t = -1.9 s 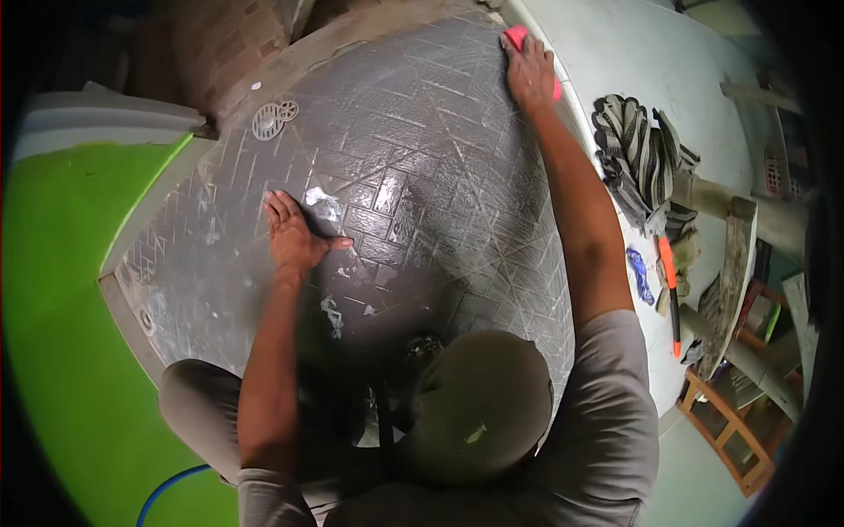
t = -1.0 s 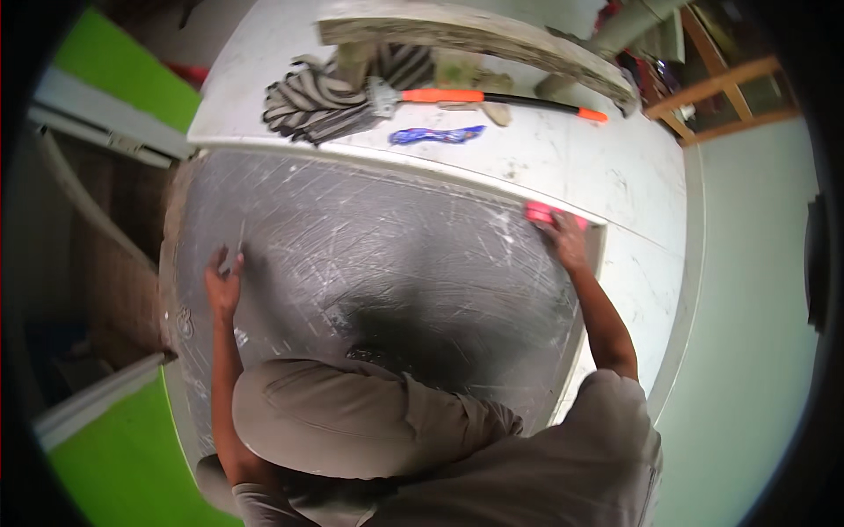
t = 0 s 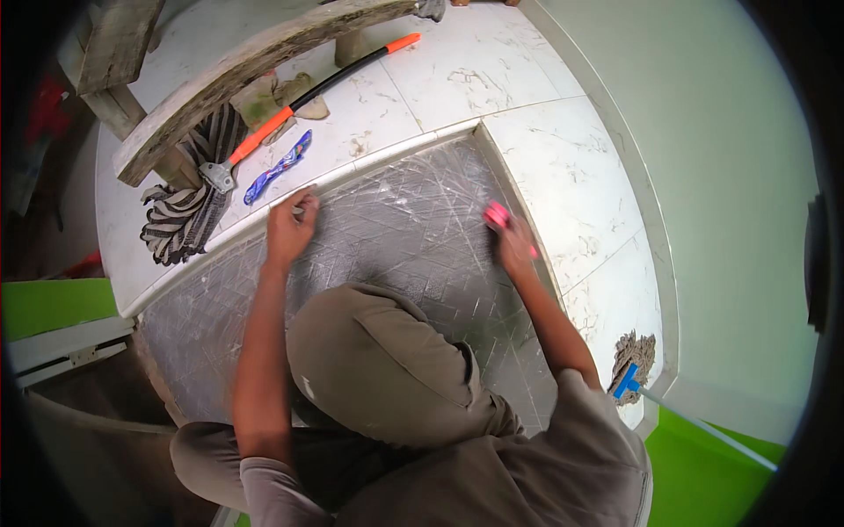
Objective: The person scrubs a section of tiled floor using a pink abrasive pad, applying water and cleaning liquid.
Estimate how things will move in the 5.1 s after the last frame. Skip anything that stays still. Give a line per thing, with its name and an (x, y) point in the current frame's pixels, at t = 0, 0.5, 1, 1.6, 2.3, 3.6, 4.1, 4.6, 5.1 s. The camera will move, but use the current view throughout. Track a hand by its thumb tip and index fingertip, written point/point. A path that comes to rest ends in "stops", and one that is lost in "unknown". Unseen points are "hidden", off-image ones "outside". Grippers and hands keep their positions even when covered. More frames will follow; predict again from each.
pink scrub brush: (509, 229) (504, 209) (500, 203) (487, 158) (497, 183) (566, 368) (508, 199) (550, 375) (369, 235)
left hand: (313, 200)/(312, 185) (353, 257)/(351, 231) (354, 263)/(352, 235) (361, 263)/(361, 234) unknown
right hand: (498, 231)/(492, 217) (505, 220)/(502, 194) (507, 222)/(503, 193) (492, 172)/(489, 149) (497, 194)/(492, 164) (558, 379)/(559, 355) (495, 198)/(492, 171) (537, 360)/(551, 349) (405, 234)/(405, 228)

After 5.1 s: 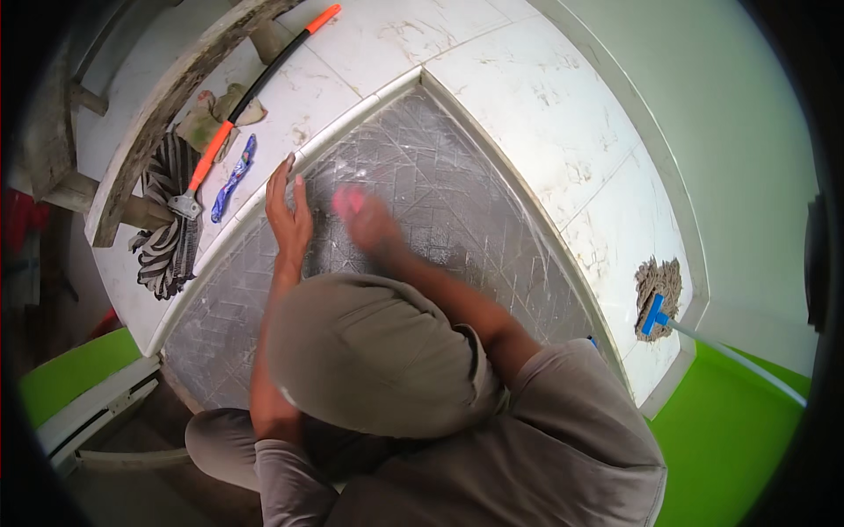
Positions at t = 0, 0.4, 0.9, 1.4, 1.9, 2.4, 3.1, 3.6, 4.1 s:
pink scrub brush: (353, 207) (451, 133) (508, 219) (515, 289) (540, 407) stops
blue plastic detergent packet: (235, 178) (235, 178) (265, 160) (422, 148) (526, 227) (627, 357) (574, 382) (544, 335) (586, 337)
left hand: (323, 163)/(318, 143) (188, 176)/(185, 165) (271, 159)/(256, 153) (434, 119)/(438, 111) (544, 239)/(511, 238) (633, 374)/(620, 373) (622, 400)/(612, 401) (581, 345)/(560, 347) (635, 306)/(627, 325)
right hand: (394, 198)/(395, 191) (431, 137)/(442, 124) (496, 224)/(506, 206) (506, 279)/(519, 273) (574, 383)/(598, 381) unknown

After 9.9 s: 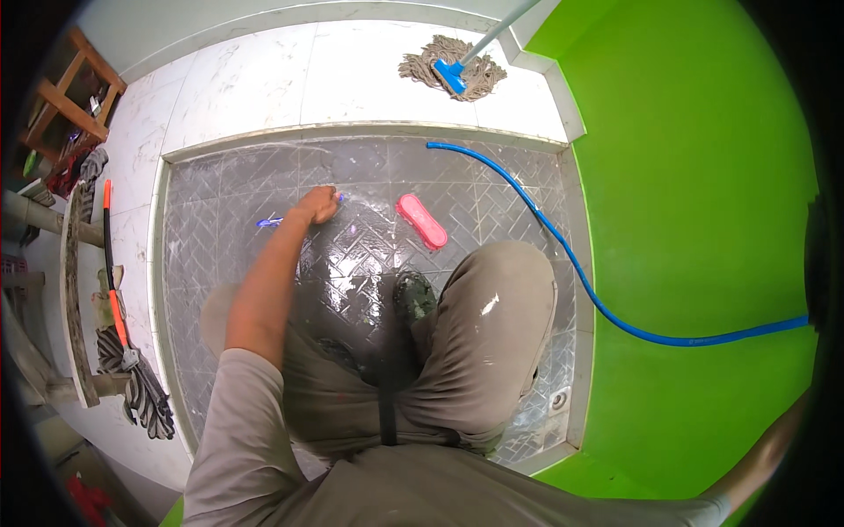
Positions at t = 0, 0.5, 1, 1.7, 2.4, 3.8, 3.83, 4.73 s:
pink scrub brush: (422, 220) (422, 220) (422, 220) (422, 220) (422, 220) (413, 186) (413, 189) (500, 195)
blue plastic detergent packet: (298, 212) (298, 212) (287, 212) (256, 177) (253, 185) (257, 143) (274, 130) (278, 139)
blue water hose: (593, 298) (593, 298) (593, 298) (580, 265) (594, 243) stops
left hand: (337, 191)/(331, 193) (338, 191)/(332, 194) (328, 186)/(321, 192) (294, 150)/(279, 167) (295, 159)/(281, 171) (269, 128)/(262, 142) (273, 123)/(266, 139) (281, 129)/(267, 148)

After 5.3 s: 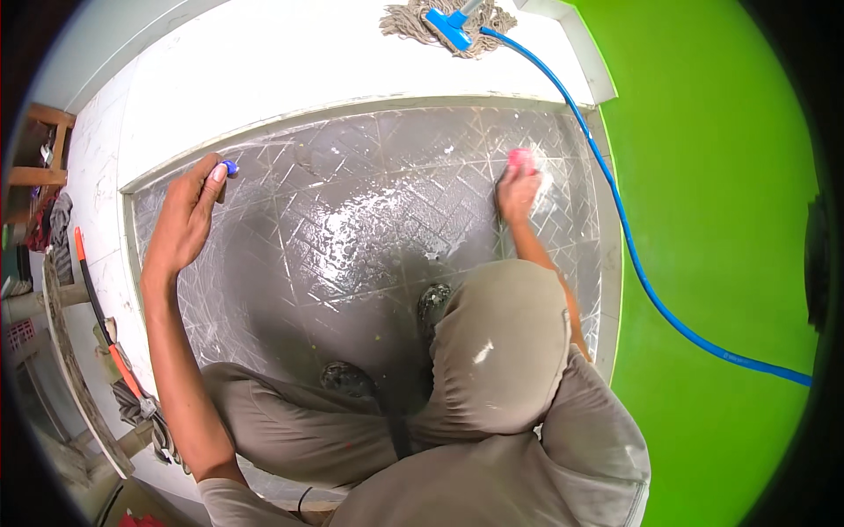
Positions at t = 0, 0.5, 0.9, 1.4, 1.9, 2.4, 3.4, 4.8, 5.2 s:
pink scrub brush: (521, 169) (498, 143) (501, 141) (342, 157) (470, 132) (586, 220) (523, 164) (583, 207) (566, 181)
blue plastic detergent packet: (227, 169) (212, 182) (227, 181) (255, 130) (271, 169) (272, 166) (244, 169) (244, 202) (239, 201)
left hand: (224, 162)/(216, 185) (210, 175)/(204, 194) (224, 172)/(213, 195) (251, 122)/(245, 141) (271, 158)/(261, 179) (271, 155)/(257, 176) (246, 154)/(241, 173) (244, 185)/(240, 201) (240, 185)/(235, 201)
right hand: (508, 162)/(524, 158) (488, 138)/(495, 143) (487, 144)/(499, 149) (342, 167)/(336, 155) (459, 142)/(472, 134) (574, 205)/(579, 209) (507, 173)/(519, 162) (574, 201)/(581, 199) (557, 176)/(570, 173)

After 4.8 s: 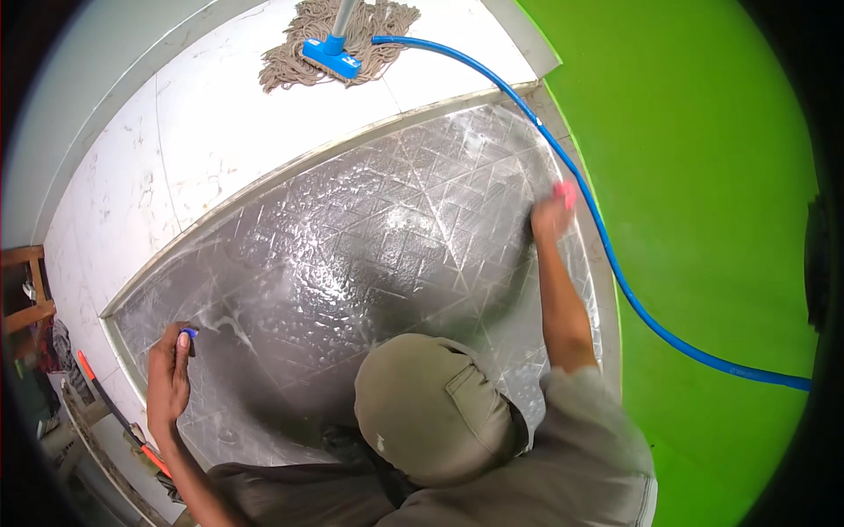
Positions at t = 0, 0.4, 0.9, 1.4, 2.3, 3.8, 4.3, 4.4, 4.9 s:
pink scrub brush: (561, 202) (533, 181) (418, 154) (523, 140) (449, 221) (453, 208) (536, 358) (573, 307) (513, 198)
blue plastic detergent packet: (190, 336) (185, 338) (177, 340) (145, 365) (147, 430) (158, 407) (152, 409) (155, 409) (152, 375)
left hand: (182, 327)/(189, 331) (177, 329)/(184, 334) (172, 334)/(177, 339) (133, 356)/(147, 356) (135, 419)/(150, 410) (139, 382)/(156, 375) (131, 386)/(145, 378) (136, 385)/(149, 377) (134, 348)/(150, 346)
right hand: (550, 195)/(557, 189) (524, 175)/(538, 165) (407, 148)/(419, 138) (512, 138)/(521, 128) (439, 227)/(445, 206) (447, 214)/(448, 186) (523, 359)/(537, 341) (563, 300)/(583, 290) (507, 201)/(510, 185)

